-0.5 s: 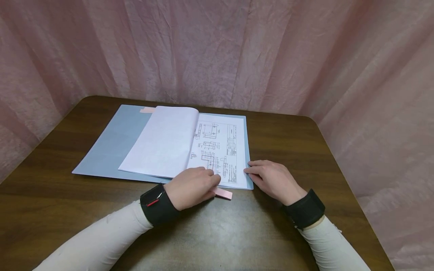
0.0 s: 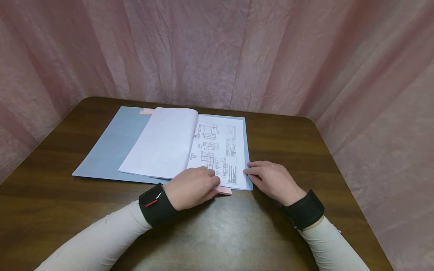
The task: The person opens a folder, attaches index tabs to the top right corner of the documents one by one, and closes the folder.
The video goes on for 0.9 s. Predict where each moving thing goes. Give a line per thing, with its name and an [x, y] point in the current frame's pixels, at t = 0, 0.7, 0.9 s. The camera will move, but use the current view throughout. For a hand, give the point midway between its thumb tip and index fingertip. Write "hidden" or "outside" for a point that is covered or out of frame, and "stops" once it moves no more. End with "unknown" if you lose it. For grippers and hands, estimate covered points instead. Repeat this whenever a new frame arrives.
pink sticky tab pad: [222, 190] [220, 166] [217, 156]
left hand: [216, 192] [213, 169] [210, 160]
right hand: [245, 176] [240, 165] [237, 158]

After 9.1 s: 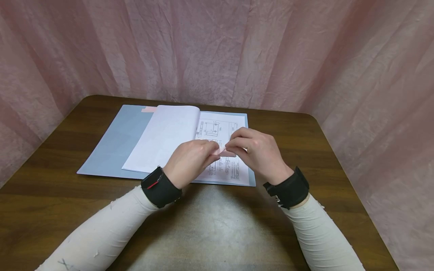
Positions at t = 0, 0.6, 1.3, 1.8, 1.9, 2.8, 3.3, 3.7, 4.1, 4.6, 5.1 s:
pink sticky tab pad: [226, 154] [227, 157] [223, 164] [226, 181] [225, 184] [222, 189] stops
single pink index tab: [223, 148] [224, 148] [226, 137] [231, 143] [232, 144] [233, 144] [238, 140] [244, 133] [244, 128] [245, 125] [244, 121]
left hand: [217, 156] [218, 161] [216, 166] [217, 181] [217, 184] [213, 172] [206, 165] stops
right hand: [225, 150] [226, 148] [231, 137] [236, 144] [236, 145] [237, 146] [242, 142] [246, 134] [247, 129] [247, 125] [245, 122]

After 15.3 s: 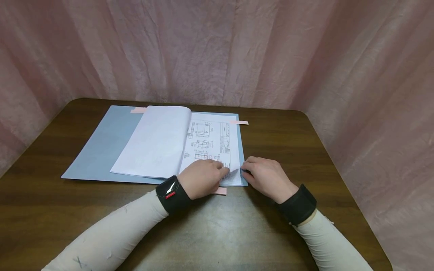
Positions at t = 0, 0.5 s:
left hand: [222, 178] [217, 167]

